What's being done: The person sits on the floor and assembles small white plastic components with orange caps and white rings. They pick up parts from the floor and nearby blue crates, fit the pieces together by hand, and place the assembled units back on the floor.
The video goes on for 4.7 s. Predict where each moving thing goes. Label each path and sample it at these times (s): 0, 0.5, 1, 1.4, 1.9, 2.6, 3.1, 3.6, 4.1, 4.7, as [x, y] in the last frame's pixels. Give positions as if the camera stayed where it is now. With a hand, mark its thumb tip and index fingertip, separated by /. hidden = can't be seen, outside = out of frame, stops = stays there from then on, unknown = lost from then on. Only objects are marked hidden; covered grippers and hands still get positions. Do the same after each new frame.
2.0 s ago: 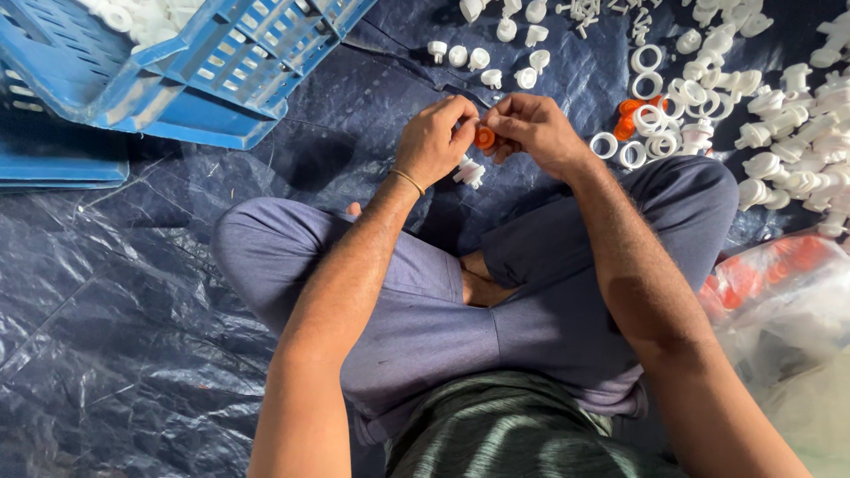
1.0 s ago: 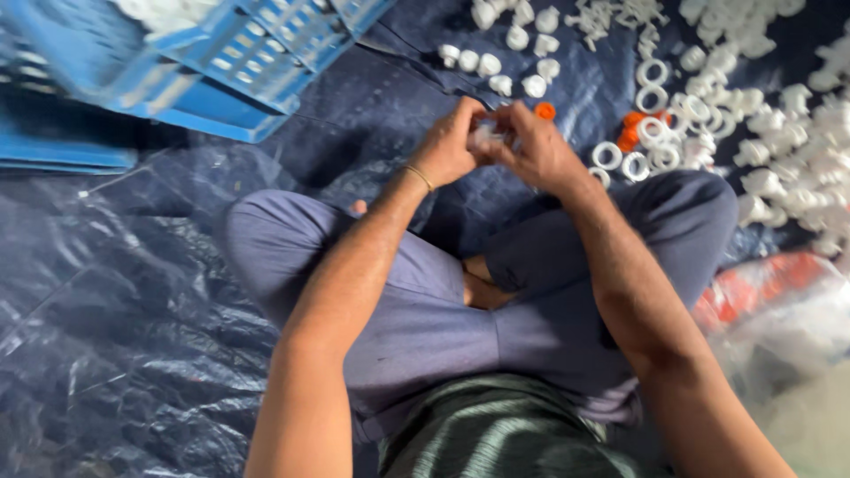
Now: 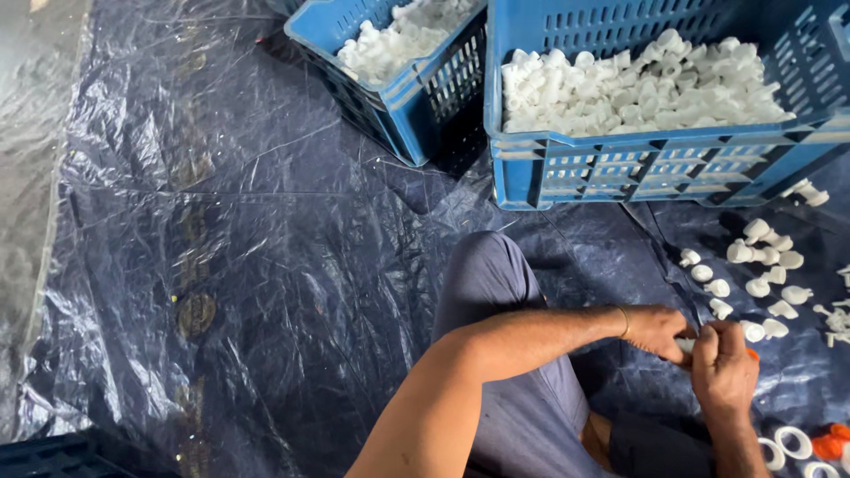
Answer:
white plastic tap assembly: [687, 345] [693, 348] [708, 324] [709, 334] [717, 335] [708, 402] outside hidden hidden hidden
left hand: [701, 372]/[700, 355] [687, 349]/[696, 341] [701, 343]/[686, 320] [695, 349]/[686, 328] [694, 344]/[693, 325] [678, 347]/[680, 323] [672, 359]/[677, 341] [670, 349]/[676, 330] [697, 301]/[713, 272] [708, 316]/[723, 290]
right hand: [709, 329]/[709, 334] [715, 330]/[711, 337] [701, 330]/[717, 326] [694, 341]/[715, 338] [700, 341]/[743, 328] [713, 396]/[718, 393] outside outside [807, 398]/[826, 395] outside

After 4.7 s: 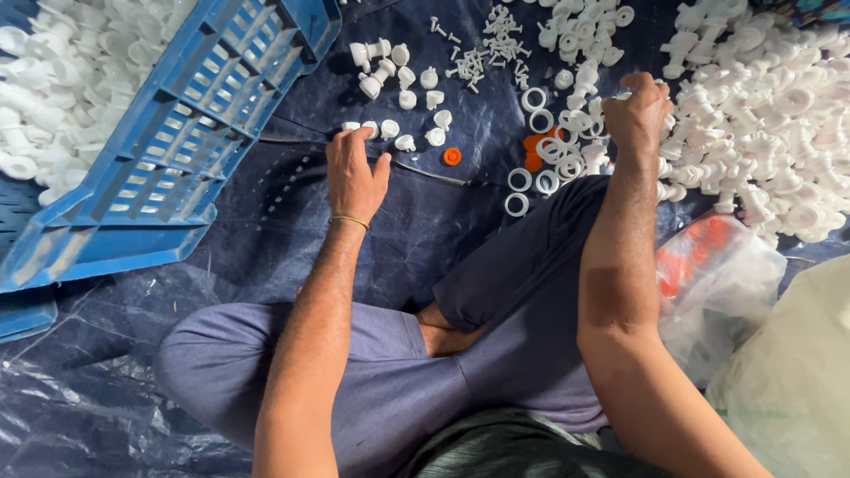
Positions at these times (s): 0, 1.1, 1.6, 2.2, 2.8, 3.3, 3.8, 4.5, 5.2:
orange cap: [452, 157] [437, 143] [436, 173] [432, 195] [431, 195] [425, 193] [431, 206] [427, 206] [385, 180]
white plastic tap body: [624, 96] [405, 182] [429, 188] [425, 199] [426, 198] [423, 195] [428, 208] [422, 209] [392, 186]
left hand: [388, 156]/[370, 130] [409, 177]/[400, 159] [437, 201]/[438, 172] [432, 205]/[437, 172] [441, 193]/[438, 169] [418, 203]/[429, 169] [427, 209]/[439, 181] [432, 218]/[441, 183] [387, 175]/[399, 157]
right hand: [605, 103]/[623, 79] [436, 133]/[436, 127] [444, 174]/[443, 164] [438, 198]/[435, 188] [440, 193]/[439, 183] [445, 193]/[439, 185] [444, 214]/[433, 199] [434, 211]/[430, 197] [538, 113]/[535, 114]

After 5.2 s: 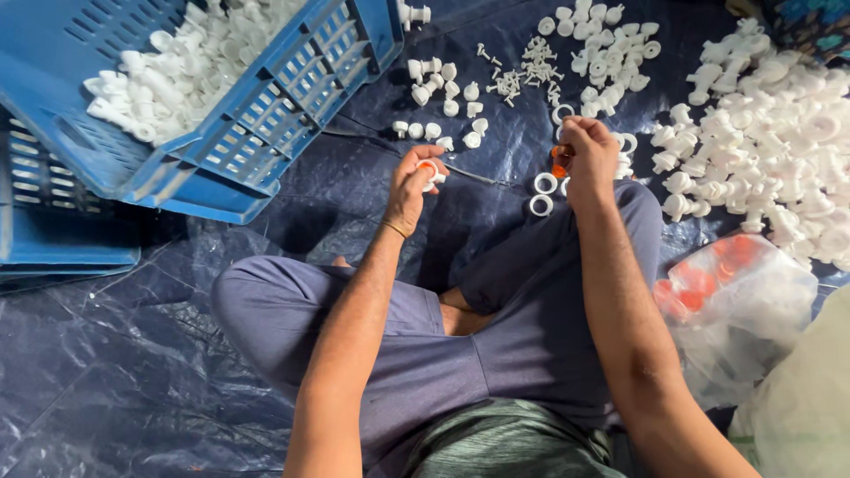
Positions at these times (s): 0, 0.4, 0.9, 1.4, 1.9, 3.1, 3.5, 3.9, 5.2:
white plastic tap body: [432, 177] [423, 171] [438, 167] [441, 160] [441, 164] [448, 164] [461, 166] [461, 170] [460, 185]
white plastic ring: hidden hidden hidden hidden hidden hidden [469, 160] [464, 169] [463, 182]
left hand: [429, 166]/[440, 153] [422, 157]/[430, 150] [442, 151]/[444, 148] [442, 156]/[447, 157] [454, 164]/[439, 137] [459, 170]/[448, 151] [472, 173]/[460, 149] [470, 196]/[453, 141] [465, 182]/[458, 173]
right hand: [568, 123]/[565, 124] [532, 123]/[534, 116] [464, 153]/[465, 139] [449, 162]/[451, 150] [461, 151]/[461, 147] [550, 114]/[553, 108] [476, 166]/[474, 144] [467, 177]/[463, 159] [469, 186]/[461, 169]

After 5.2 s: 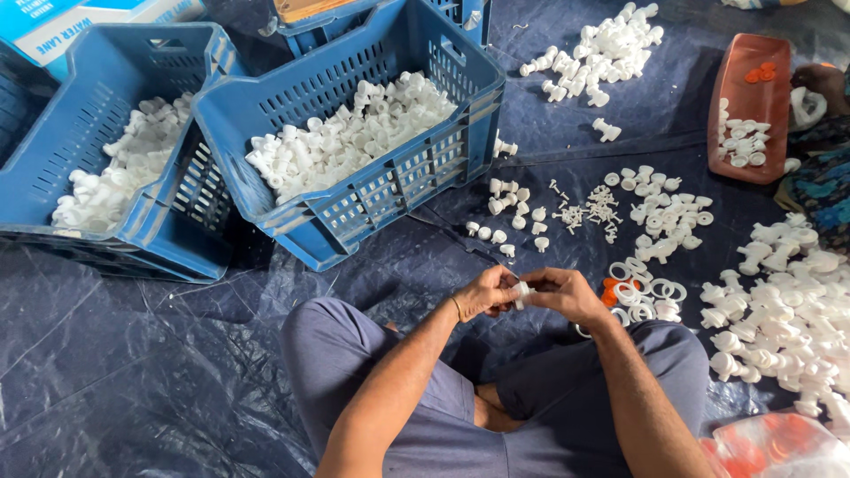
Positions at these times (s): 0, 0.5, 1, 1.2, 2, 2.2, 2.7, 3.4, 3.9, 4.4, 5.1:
white plastic tap body: [518, 293] [518, 281] [511, 276] [510, 267] [522, 291] [524, 299] [518, 291] [549, 269] hidden hidden hidden
white plastic ring: [522, 292] [524, 281] [516, 276] [515, 267] [527, 291] [530, 298] [523, 292] [542, 263] hidden hidden hidden
left hand: [523, 293]/[517, 283] [523, 288]/[513, 275] [520, 281]/[507, 270] [517, 271]/[503, 261] [526, 302]/[517, 289] [528, 306]/[521, 288] [528, 297]/[519, 283] [521, 298]/[517, 263] [516, 288]/[511, 259] [516, 280]/[510, 254] [506, 270]/[494, 259]
right hand: [528, 297]/[522, 280] [533, 267]/[528, 303] [529, 273]/[523, 280] [521, 273]/[521, 295] [526, 269]/[527, 269] [529, 262]/[530, 266] [529, 262]/[527, 275] [561, 254]/[556, 261] [664, 247]/[666, 245] [646, 251]/[663, 241] [600, 261]/[608, 251]

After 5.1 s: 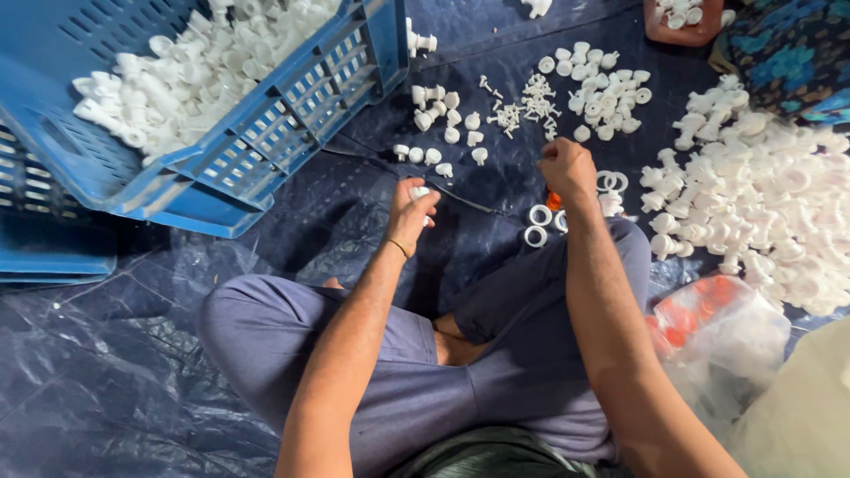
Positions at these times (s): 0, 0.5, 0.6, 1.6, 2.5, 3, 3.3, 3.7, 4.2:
white plastic tap body: [421, 198] [425, 191] [426, 189] [445, 191] [463, 215] [461, 208] [453, 198] [438, 188] [436, 194]
orange cap: hidden hidden hidden [513, 171] [468, 211] [464, 205] [454, 195] hidden hidden
left hand: [440, 189]/[426, 177] [445, 187]/[428, 172] [445, 187]/[428, 172] [464, 195]/[449, 173] [470, 226]/[476, 190] [466, 216]/[474, 183] [460, 206]/[461, 179] [444, 184]/[439, 177] [457, 192]/[443, 192]
right hand: [536, 160]/[542, 147] [543, 178]/[556, 161] [544, 177]/[548, 172] [506, 173]/[512, 158] [470, 217]/[473, 206] [470, 219]/[474, 203] [495, 186]/[498, 176] [550, 158]/[556, 147] [471, 166]/[474, 156]

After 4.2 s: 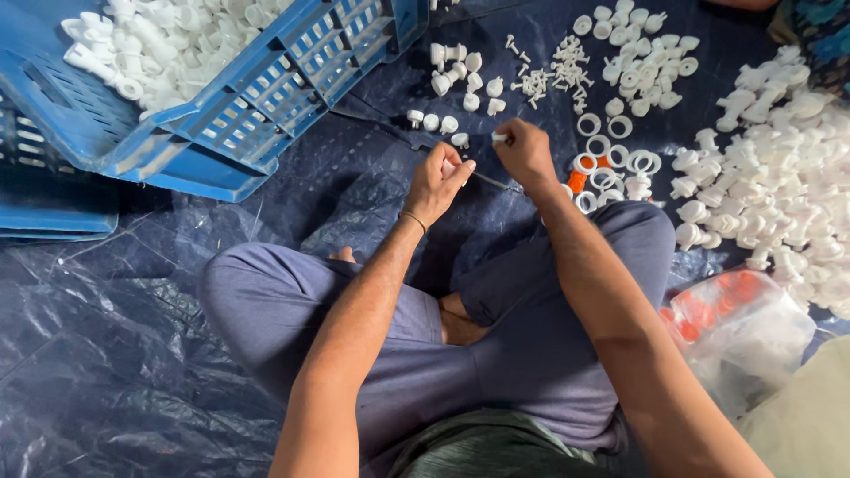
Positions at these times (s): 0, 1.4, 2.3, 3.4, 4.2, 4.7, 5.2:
white plastic tap body: [450, 165] [479, 177] [470, 167] [482, 181] [481, 169] hidden hidden
white plastic knob: [499, 137] [492, 177] [480, 165] hidden hidden hidden hidden
white plastic ring: hidden hidden [532, 165] [484, 182] [483, 167] hidden hidden
left hand: [473, 164]/[458, 163] [481, 186]/[483, 158] [482, 175]/[476, 151] [479, 186]/[482, 143] [478, 184]/[477, 136] [479, 178]/[482, 135] [477, 188]/[480, 133]
right hand: [490, 136]/[494, 125] [494, 156]/[494, 159] [529, 169]/[538, 134] [484, 161]/[487, 167] [477, 165]/[480, 167] [478, 146]/[481, 179] [481, 154]/[472, 167]

